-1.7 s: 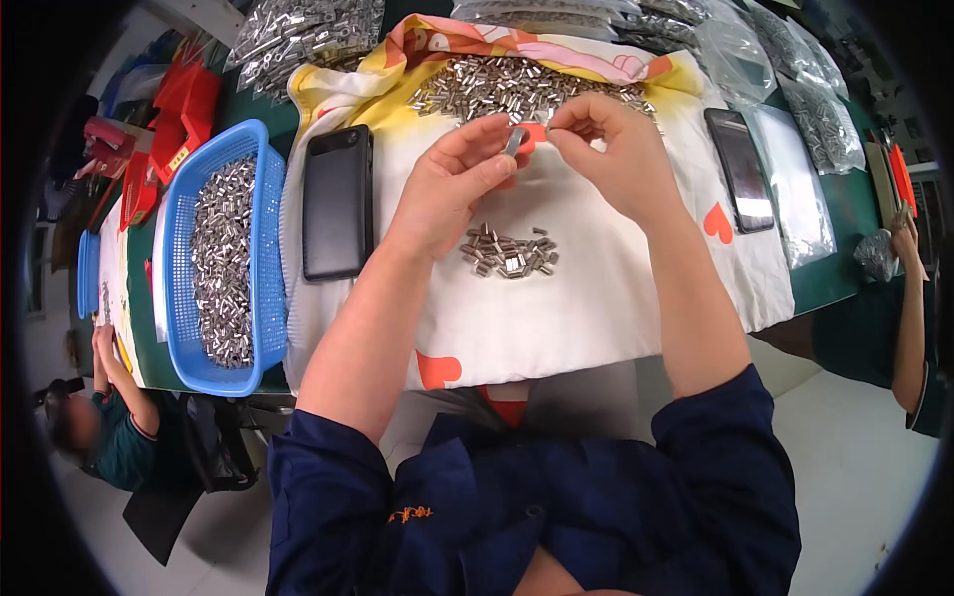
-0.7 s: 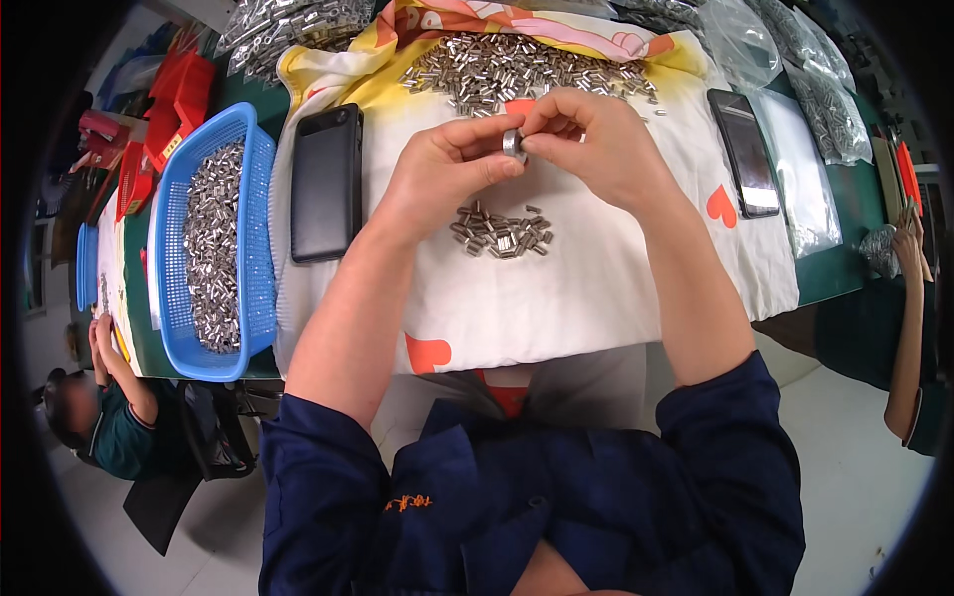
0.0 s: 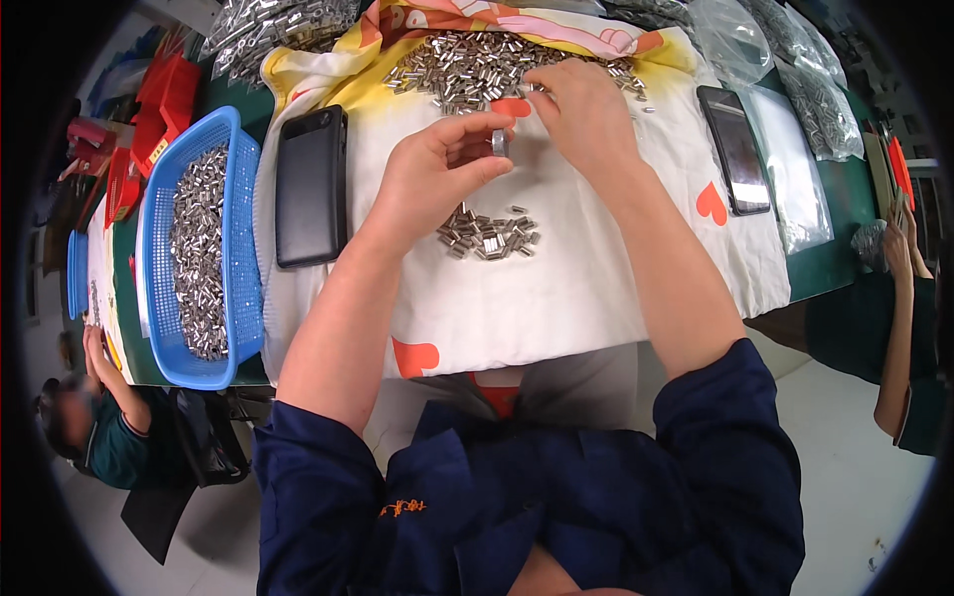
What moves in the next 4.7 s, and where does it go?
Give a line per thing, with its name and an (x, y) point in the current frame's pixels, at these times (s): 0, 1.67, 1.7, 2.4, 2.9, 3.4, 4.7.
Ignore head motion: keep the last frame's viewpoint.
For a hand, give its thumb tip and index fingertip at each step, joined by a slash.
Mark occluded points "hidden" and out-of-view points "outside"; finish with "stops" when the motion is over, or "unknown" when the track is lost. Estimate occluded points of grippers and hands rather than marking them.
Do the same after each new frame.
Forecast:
round silver metal ring gauge: (499, 143) (516, 167) (515, 167) (486, 130) (515, 174) (492, 135) (497, 145)
left hand: (500, 167)/(504, 121) (508, 195)/(520, 153) (508, 193)/(520, 151) (493, 148)/(491, 111) (508, 199)/(519, 158) (493, 150)/(493, 113) (494, 164)/(504, 129)
right hand: (533, 97)/(530, 86) (556, 93)/(552, 88) (556, 96)/(552, 91) (509, 135)/(507, 122) (564, 92)/(560, 87) (531, 127)/(527, 119) (554, 114)/(558, 104)

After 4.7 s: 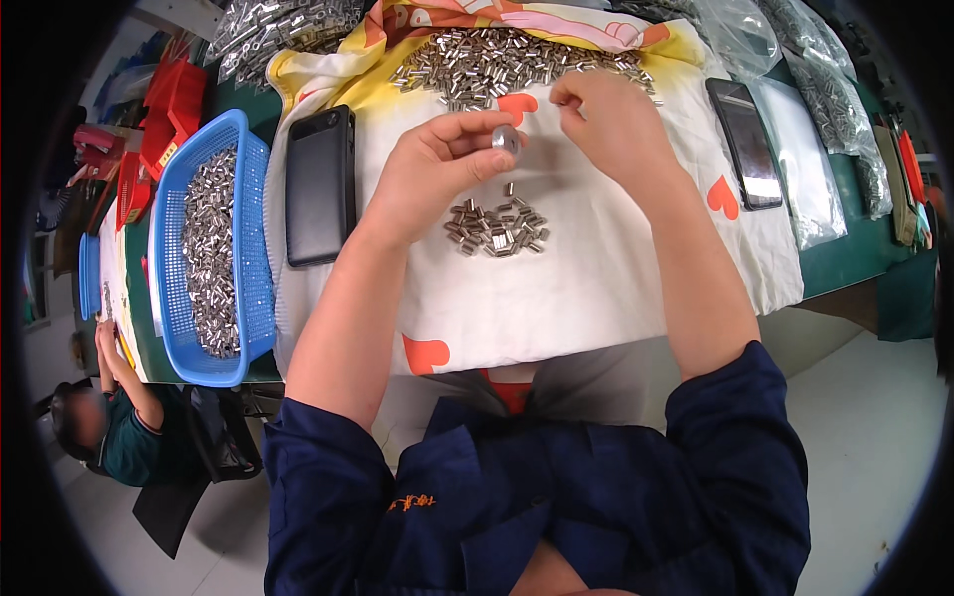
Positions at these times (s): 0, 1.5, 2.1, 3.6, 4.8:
round silver metal ring gauge: (505, 142) (521, 173) (499, 132) (520, 168) (509, 146)
left hand: (502, 161)/(511, 125) (521, 194)/(524, 160) (495, 150)/(498, 113) (517, 185)/(523, 152) (507, 159)/(512, 127)
right hand: (562, 109)/(566, 100) (557, 111)/(559, 100) (537, 130)/(533, 123) (594, 105)/(589, 105) (520, 139)/(518, 123)

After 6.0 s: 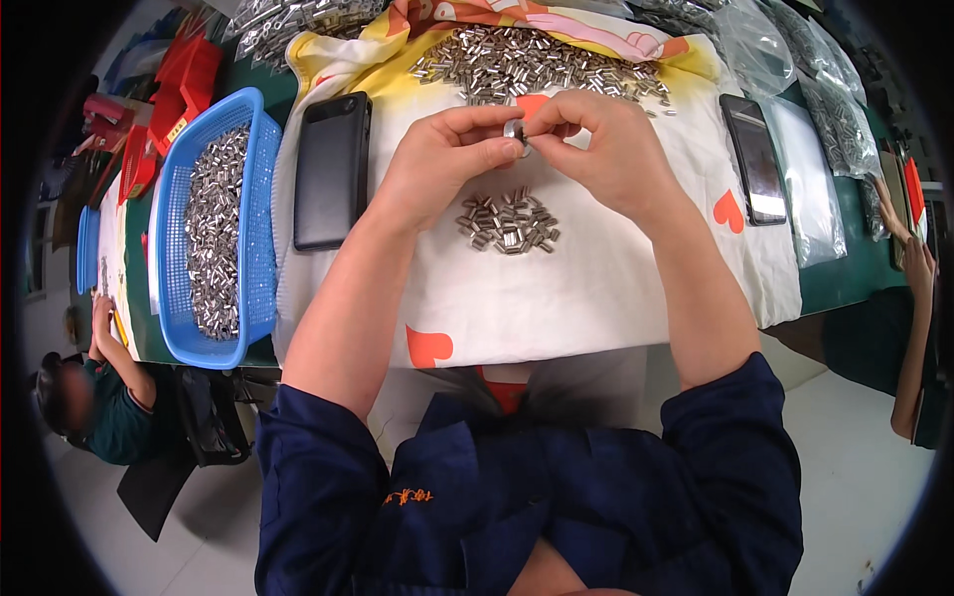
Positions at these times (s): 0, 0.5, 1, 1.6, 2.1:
round silver metal ring gauge: (514, 134) (515, 140) (545, 195) (531, 147) (513, 124)
left hand: (513, 144)/(517, 114) (517, 153)/(518, 123) (534, 219)/(551, 186) (526, 163)/(536, 129) (513, 139)/(518, 109)
right hand: (545, 141)/(541, 133) (547, 141)/(543, 133) (513, 104)/(511, 96) (549, 112)/(548, 111) (535, 134)/(538, 127)

